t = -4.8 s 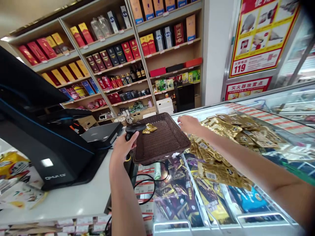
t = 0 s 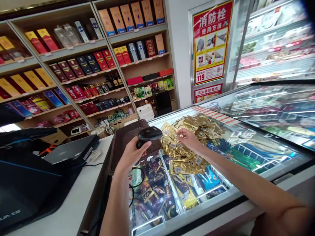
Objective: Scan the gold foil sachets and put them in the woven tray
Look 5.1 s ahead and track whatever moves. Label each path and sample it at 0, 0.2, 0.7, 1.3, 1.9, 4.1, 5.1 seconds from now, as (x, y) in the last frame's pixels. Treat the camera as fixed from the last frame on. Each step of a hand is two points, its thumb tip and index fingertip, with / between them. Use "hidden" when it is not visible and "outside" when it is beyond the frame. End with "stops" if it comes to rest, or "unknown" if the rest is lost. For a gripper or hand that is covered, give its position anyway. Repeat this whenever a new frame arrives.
black barcode scanner: (147, 137) (156, 135) (159, 137) (158, 141) (162, 126) (189, 175) outside
gold foil sachet: (170, 131) (179, 133) (180, 134) (188, 126) (191, 126) hidden hidden
left hand: (150, 142)/(146, 145) (161, 139)/(154, 144) (164, 141)/(158, 146) (163, 145)/(157, 149) (168, 130)/(161, 134) unknown
right hand: (176, 137)/(177, 136) (183, 137)/(183, 136) (183, 138)/(182, 137) (191, 130)/(191, 124) (197, 128)/(196, 124) (183, 186)/(177, 177) (117, 231)/(119, 226)

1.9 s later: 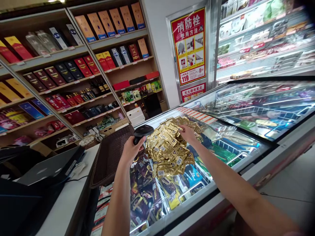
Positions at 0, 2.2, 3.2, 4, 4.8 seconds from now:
black barcode scanner: (141, 134) (162, 181) outside (93, 170) (101, 179)
brown woven tray: (112, 155) (112, 155) (112, 155) (116, 163) (111, 168)
right hand: (179, 130)/(178, 127) (155, 193)/(153, 185) outside (133, 167)/(135, 166) (159, 139)/(160, 138)

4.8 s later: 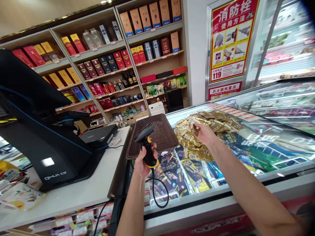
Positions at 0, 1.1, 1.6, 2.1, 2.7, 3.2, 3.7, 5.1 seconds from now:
black barcode scanner: (146, 141) (159, 141) (147, 141) (137, 140) (139, 113) (140, 122) (142, 121) (139, 121)
gold foil sachet: (194, 127) (177, 126) (162, 133) (155, 135) (147, 136) stops
gold foil sachet: hidden hidden hidden hidden hidden (185, 132) (172, 110) (154, 133)
left hand: (146, 146)/(150, 141) (154, 145)/(159, 149) unknown
right hand: (192, 123)/(193, 122) (179, 129)/(181, 124) (166, 135)/(165, 129) unknown

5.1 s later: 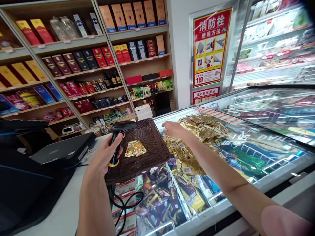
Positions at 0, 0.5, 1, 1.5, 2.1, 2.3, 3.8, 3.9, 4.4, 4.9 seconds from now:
black barcode scanner: (121, 132) (124, 132) (126, 132) (132, 133) (132, 133) (129, 133) (129, 133) (129, 133) (126, 130) (127, 130)
gold foil sachet: hidden hidden (174, 119) (165, 121) (163, 125) (162, 131) (150, 136) stops
gold foil sachet: hidden hidden hidden hidden hidden hidden hidden (186, 124) (166, 123) (166, 122)
left hand: (125, 134)/(124, 140) (128, 134)/(126, 140) (128, 135)/(127, 142) (131, 137)/(129, 145) (131, 135)/(132, 143) (126, 134)/(129, 142) (127, 134)/(127, 144) (127, 134)/(127, 144) stops

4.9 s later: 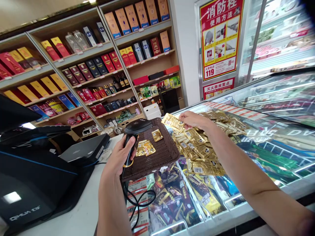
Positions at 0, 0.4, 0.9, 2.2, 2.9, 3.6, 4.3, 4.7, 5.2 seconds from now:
black barcode scanner: (135, 132) (136, 132) (131, 131) (136, 133) (138, 134) (136, 135) (137, 135) (144, 131) (156, 153)
gold foil sachet: (173, 122) (173, 122) (170, 130) (156, 131) stops
gold foil sachet: hidden hidden hidden (189, 126) (167, 123) (167, 149) (153, 146) stops
left hand: (136, 136)/(136, 142) (136, 137)/(135, 145) (131, 134)/(135, 139) (135, 136)/(134, 145) (134, 137)/(135, 149) (134, 137)/(134, 148) (135, 137)/(136, 147) (144, 135)/(142, 144) (159, 165)/(157, 169)
right hand: (178, 120)/(178, 123) (178, 120)/(178, 123) (174, 128)/(178, 131) (188, 133)/(187, 128) (168, 120)/(169, 122) (164, 144)/(164, 144) (170, 142)/(170, 140) (207, 174)/(203, 160) (206, 168)/(203, 160)

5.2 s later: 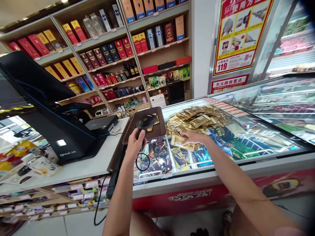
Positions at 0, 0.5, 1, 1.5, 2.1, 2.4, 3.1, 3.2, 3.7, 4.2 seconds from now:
black barcode scanner: (145, 125) (167, 124) (166, 126) (166, 129) (143, 126) (148, 126) (155, 126) (156, 126) (159, 128) (161, 128)
gold foil sachet: hidden (185, 123) (183, 117) (181, 120) (155, 120) (152, 127) stops
gold foil sachet: hidden hidden hidden hidden hidden hidden (196, 120) (196, 119) (188, 115) (183, 117)
left hand: (145, 130)/(145, 135) (166, 130)/(165, 133) (165, 132)/(165, 136) (165, 135)/(164, 140) (142, 128)/(146, 132) (148, 128)/(151, 133) (156, 130)/(157, 134) (156, 130)/(158, 135) (159, 132)/(160, 136) (159, 133)/(161, 138)
right hand: (181, 144)/(182, 140) (185, 121)/(186, 121) (185, 119)/(187, 119) (184, 121)/(186, 120) (158, 121)/(158, 118) (181, 123)/(179, 117) (192, 123)/(200, 119) (191, 125)/(200, 118) (193, 116)/(193, 113) (188, 117)/(187, 115)

